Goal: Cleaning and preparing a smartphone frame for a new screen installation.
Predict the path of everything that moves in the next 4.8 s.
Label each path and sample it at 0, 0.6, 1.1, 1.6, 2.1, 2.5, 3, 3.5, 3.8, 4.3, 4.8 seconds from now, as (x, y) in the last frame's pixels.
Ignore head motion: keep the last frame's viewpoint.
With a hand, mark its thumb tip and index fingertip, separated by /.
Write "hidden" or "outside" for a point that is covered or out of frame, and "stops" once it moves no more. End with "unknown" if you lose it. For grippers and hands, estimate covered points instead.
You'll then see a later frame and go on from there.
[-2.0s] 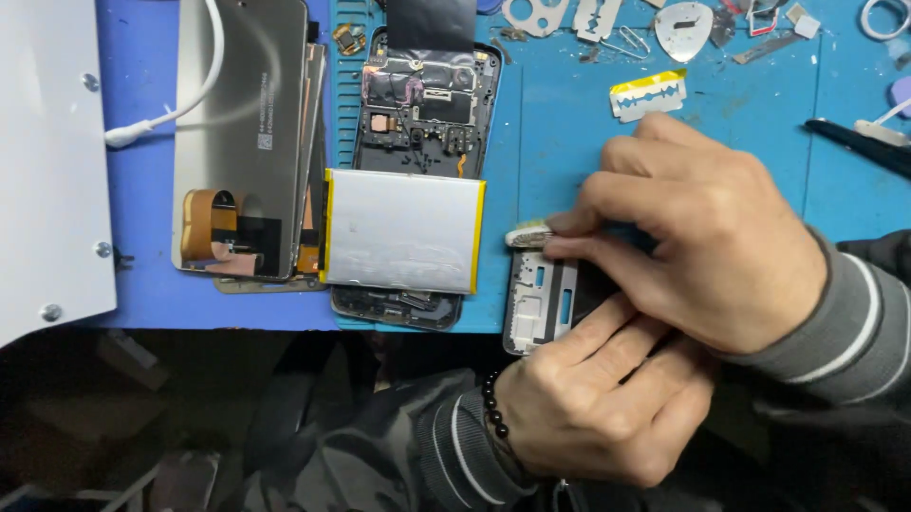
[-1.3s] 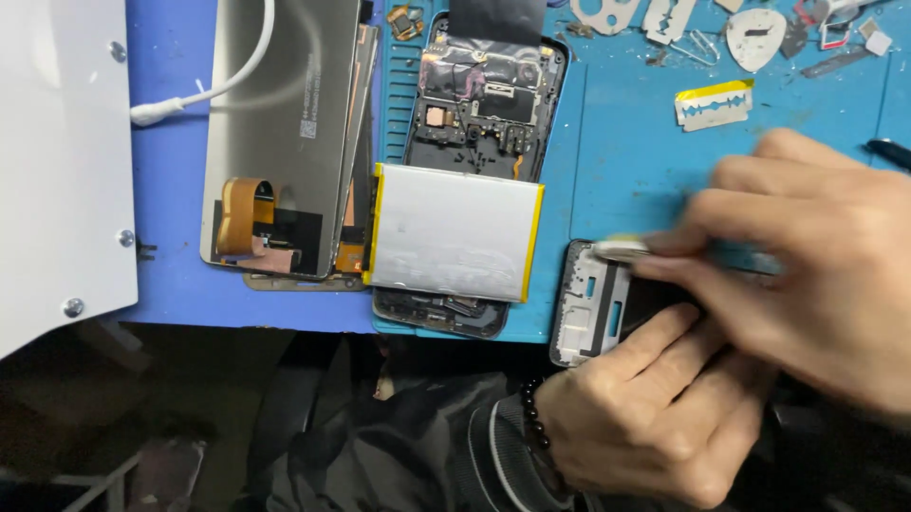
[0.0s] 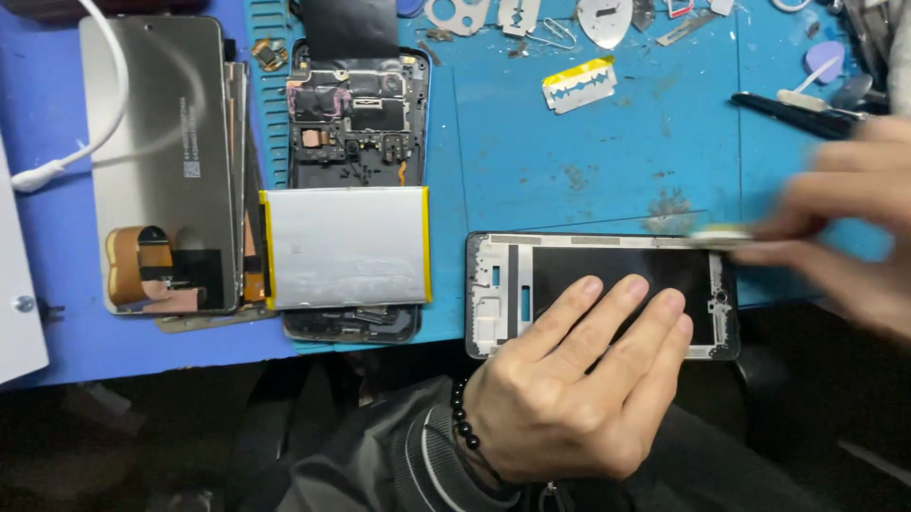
smartphone mid-frame: (602, 296) (594, 301) (585, 303) (662, 312) (639, 367) (593, 411) (588, 407) (579, 411) (582, 409) (585, 415) (578, 401)
cut-off toothbrush: (729, 236) (501, 237) (508, 246) (792, 189) (726, 235) (690, 278) (631, 282) (518, 291) (523, 293) (544, 292) (714, 243)
left hand: (660, 367)/(671, 328) (652, 373)/(674, 324) (644, 387)/(651, 352) (680, 344)/(751, 323) (620, 415)/(659, 386) (591, 453)/(624, 399) (596, 427)/(621, 384) (590, 428)/(611, 375) (592, 431)/(612, 376) (596, 428)/(620, 375) (589, 423)/(612, 374)
right hand: (706, 259)/(731, 242) (559, 256)/(575, 231) (565, 261)/(588, 241) (797, 219)/(825, 200) (759, 253)/(756, 235) (711, 293)/(698, 258) (656, 302)/(651, 279) (563, 302)/(576, 283) (577, 298)/(574, 277) (584, 296)/(571, 280) (670, 278)/(669, 258)

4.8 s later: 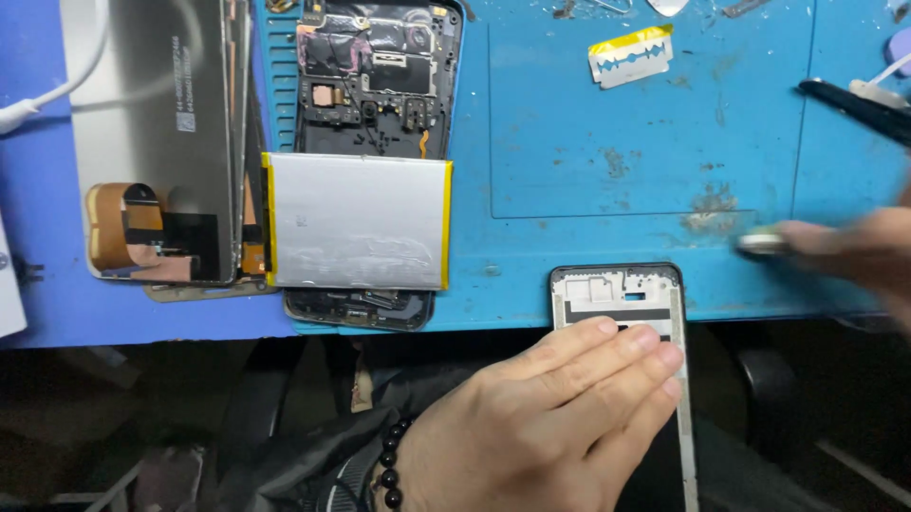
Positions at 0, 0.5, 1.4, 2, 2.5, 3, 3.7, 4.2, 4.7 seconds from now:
smartphone mid-frame: (626, 405) (625, 411) (625, 409) (634, 410) (642, 420) (741, 438) outside outside (813, 451)
cut-off toothbrush: (772, 243) (642, 273) (735, 269) (562, 270) (605, 270) (747, 282) outside outside (723, 268)
left hand: (638, 431)/(668, 378) (631, 437)/(659, 380) (638, 428)/(668, 381) (641, 437)/(668, 380) (644, 440)/(681, 386) (737, 434)/(760, 369) (837, 362)/(898, 268) (728, 398)/(834, 344) outside
right hand: (716, 279)/(718, 257) (656, 288)/(680, 273) (772, 293)/(764, 273) (636, 281)/(640, 258) (635, 279)/(628, 250) unknown

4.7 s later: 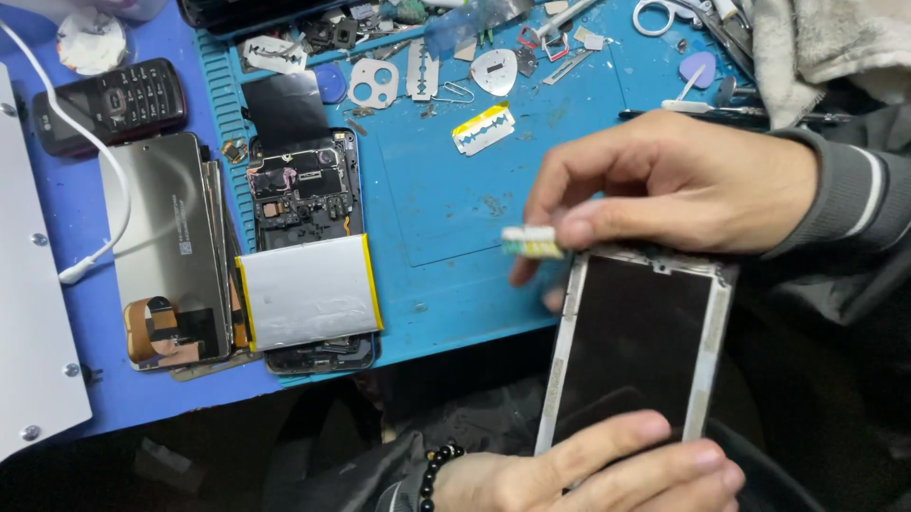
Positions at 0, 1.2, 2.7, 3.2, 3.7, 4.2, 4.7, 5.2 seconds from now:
smartphone mid-frame: (636, 370) (555, 349) (551, 349) (558, 348) (460, 292) (468, 290) (508, 246) (517, 241)
cut-off toothbrush: (538, 240) (455, 251) (517, 240) (576, 217) (639, 193) (705, 167) (697, 148) (697, 148)
left hand: (660, 479)/(716, 465) (627, 429)/(630, 412) (615, 432)/(621, 412) (638, 446)/(651, 440) (278, 375)/(335, 337) (282, 359)/(340, 321) (351, 384)/(399, 312) (430, 382)/(433, 281)
right hand: (571, 242)/(543, 249) (527, 260)/(506, 237) (563, 256)/(554, 233) unknown

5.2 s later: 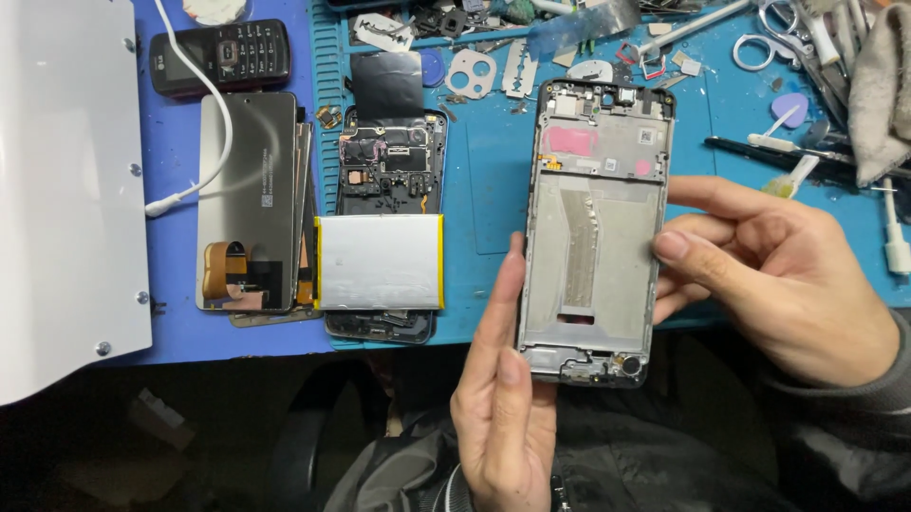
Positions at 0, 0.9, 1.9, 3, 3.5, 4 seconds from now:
smartphone mid-frame: (595, 235) (758, 217) (574, 320) (441, 347) (298, 465) (245, 495)
grey-white cleaning cloth: (883, 97) (883, 97) (883, 97) hidden (797, 276) (658, 300)
left hand: (505, 347)/(511, 258) outside/(565, 505) (543, 440)/(523, 256) (449, 367)/(479, 226) outside/(401, 247) outside/(375, 260)
right hand: (674, 240)/(645, 192) (737, 178)/(650, 172) (622, 452)/(638, 252) unknown

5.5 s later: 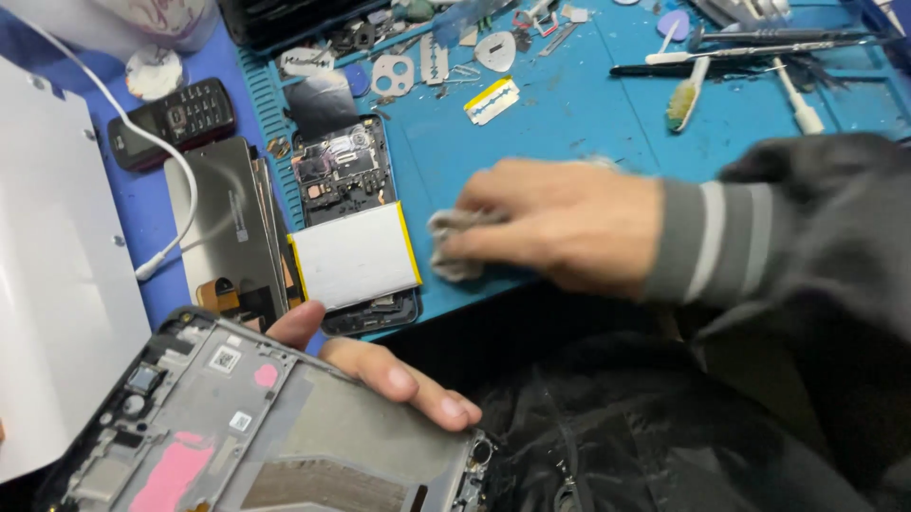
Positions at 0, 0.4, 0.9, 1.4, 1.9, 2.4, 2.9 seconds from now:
smartphone mid-frame: (278, 448) (301, 432) (327, 417) (345, 413) (340, 408) (364, 369) (425, 324)
grey-white cleaning cloth: (470, 242) (710, 187) (676, 171) (500, 210) (628, 175) (695, 85) outside
left hand: (305, 309)/(385, 396) (335, 305)/(413, 383) (330, 308)/(422, 373) (352, 300)/(436, 345) (360, 301)/(453, 358) (349, 299)/(416, 300) (437, 306)/(449, 234)
right hand: (516, 257)/(453, 244) (697, 196)/(656, 155) (651, 152)/(611, 111) (606, 250)/(539, 244) (729, 204)/(670, 197) unknown

